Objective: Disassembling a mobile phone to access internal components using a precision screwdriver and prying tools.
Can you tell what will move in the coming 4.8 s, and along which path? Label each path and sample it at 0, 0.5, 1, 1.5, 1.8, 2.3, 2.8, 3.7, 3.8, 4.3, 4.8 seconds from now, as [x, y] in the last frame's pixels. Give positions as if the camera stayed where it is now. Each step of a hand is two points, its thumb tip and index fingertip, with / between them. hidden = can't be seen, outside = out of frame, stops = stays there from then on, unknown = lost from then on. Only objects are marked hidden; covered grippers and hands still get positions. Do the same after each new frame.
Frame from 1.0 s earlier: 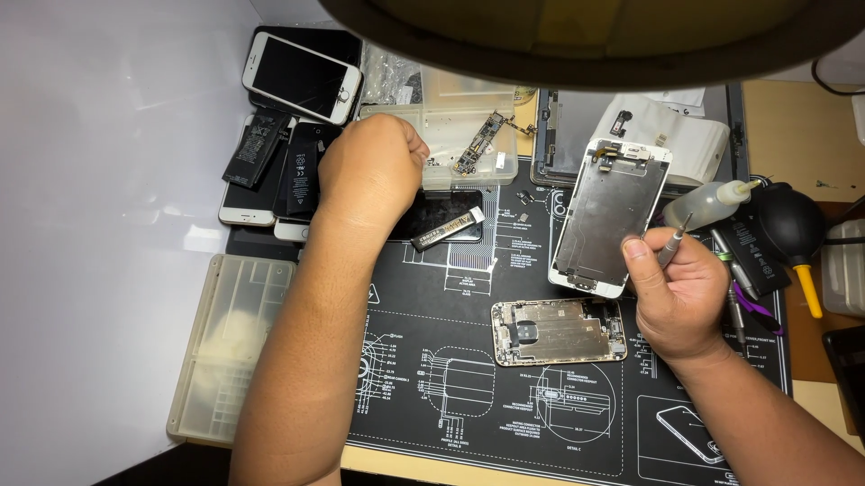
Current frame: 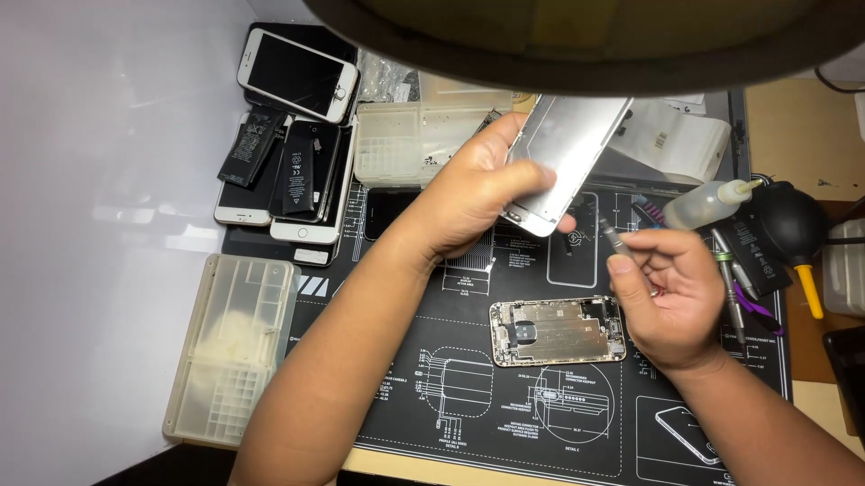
white phone screen assembly with metal backplate: [561, 155] [562, 145] [567, 145] [569, 148] [565, 148] [565, 151] [564, 153] [560, 145] [557, 143] [572, 149] [582, 155]
left hand: [552, 176]/[566, 124] [564, 201]/[556, 114] [562, 206]/[562, 114] [549, 207]/[562, 131] [544, 201]/[559, 127] [535, 195]/[561, 134] [532, 199]/[560, 128] [532, 192]/[559, 119] [532, 185]/[553, 128] [554, 191]/[577, 187] [581, 188]/[576, 197]
right hand: [616, 261]/[628, 241] [622, 252]/[633, 233] [611, 250]/[620, 234] [598, 255]/[610, 243] [596, 260]/[608, 245] [607, 258]/[612, 228] [594, 261]/[607, 240] [597, 262]/[604, 240] [604, 260]/[608, 242] [628, 247]/[624, 231] [627, 248]/[623, 216]

